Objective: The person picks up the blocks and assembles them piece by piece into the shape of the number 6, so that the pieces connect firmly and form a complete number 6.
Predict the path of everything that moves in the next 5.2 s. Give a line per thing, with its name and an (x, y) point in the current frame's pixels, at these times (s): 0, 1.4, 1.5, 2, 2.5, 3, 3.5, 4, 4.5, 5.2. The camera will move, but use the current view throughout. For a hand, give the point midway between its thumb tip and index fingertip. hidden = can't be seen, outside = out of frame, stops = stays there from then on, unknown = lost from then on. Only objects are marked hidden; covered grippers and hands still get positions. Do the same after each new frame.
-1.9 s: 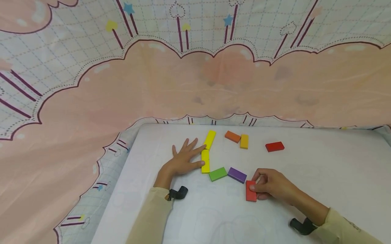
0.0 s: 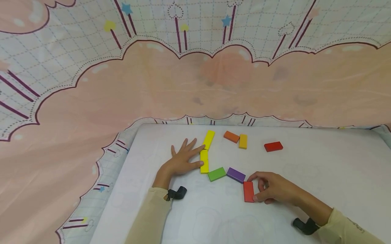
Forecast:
red block: (273, 146) (273, 146) (273, 146) (273, 146) (273, 145) (273, 145) (275, 150) (273, 159) (265, 170) (259, 178)
right hand: (246, 190) (246, 190) (246, 189) (257, 161) (269, 143) (270, 145) (272, 149) (270, 155) (261, 165) (253, 179)

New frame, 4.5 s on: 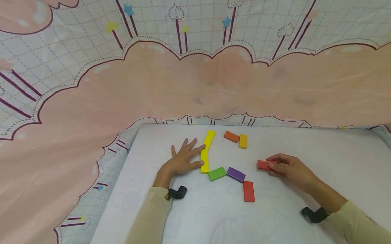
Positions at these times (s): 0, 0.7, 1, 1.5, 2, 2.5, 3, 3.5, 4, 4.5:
red block: (266, 165) (261, 174) (256, 181) (249, 192) (244, 205) (243, 206) stops
right hand: (262, 161) (255, 175) (252, 181) (248, 191) (244, 205) (243, 207) (243, 209) (241, 207) (241, 205) (244, 207)

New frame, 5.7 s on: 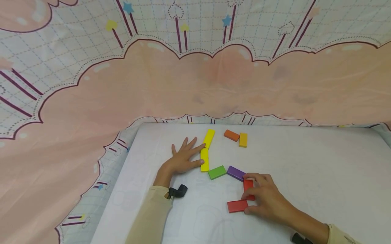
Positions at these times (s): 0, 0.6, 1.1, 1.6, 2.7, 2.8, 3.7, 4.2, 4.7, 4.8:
golden yellow block: (243, 140) (243, 140) (243, 140) (243, 140) (243, 141) (244, 142) (242, 146) (231, 167) (221, 185) (219, 188)
right hand: (238, 206) (238, 205) (237, 205) (244, 159) (240, 140) (240, 141) (238, 143) (225, 163) (215, 181) (213, 183)

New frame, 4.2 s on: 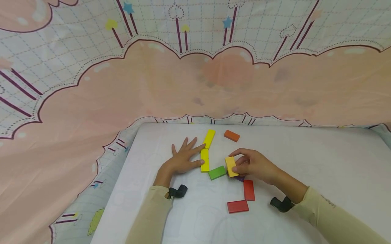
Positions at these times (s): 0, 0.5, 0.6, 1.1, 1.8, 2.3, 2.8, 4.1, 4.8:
golden yellow block: (232, 167) (222, 185) (220, 188) (217, 193) (214, 198) (212, 199) (213, 202) stops
right hand: (226, 163) (215, 181) (214, 183) (210, 190) (207, 195) (206, 196) (207, 197) stops

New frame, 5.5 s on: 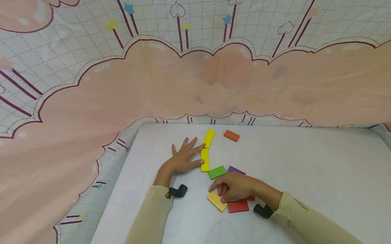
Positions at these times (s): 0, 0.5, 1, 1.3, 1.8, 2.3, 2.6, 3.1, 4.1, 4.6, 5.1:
orange block: (232, 136) (232, 136) (232, 136) (232, 135) (232, 136) (233, 138) (234, 139) (239, 138) (222, 159) (216, 174) (209, 178)
right hand: (211, 197) (210, 182) (227, 143) (234, 134) (233, 137) (234, 140) (235, 140) (237, 133) (217, 156) (210, 168) (205, 174)

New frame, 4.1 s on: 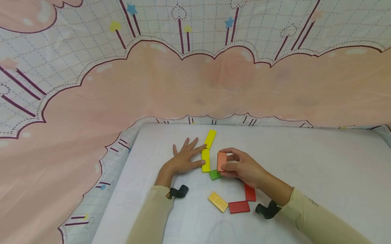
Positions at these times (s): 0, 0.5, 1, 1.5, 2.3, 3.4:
orange block: (222, 162) (214, 176) (207, 181) (206, 182) stops
right hand: (217, 158) (209, 170) (204, 176) (202, 178) (202, 181) (201, 182)

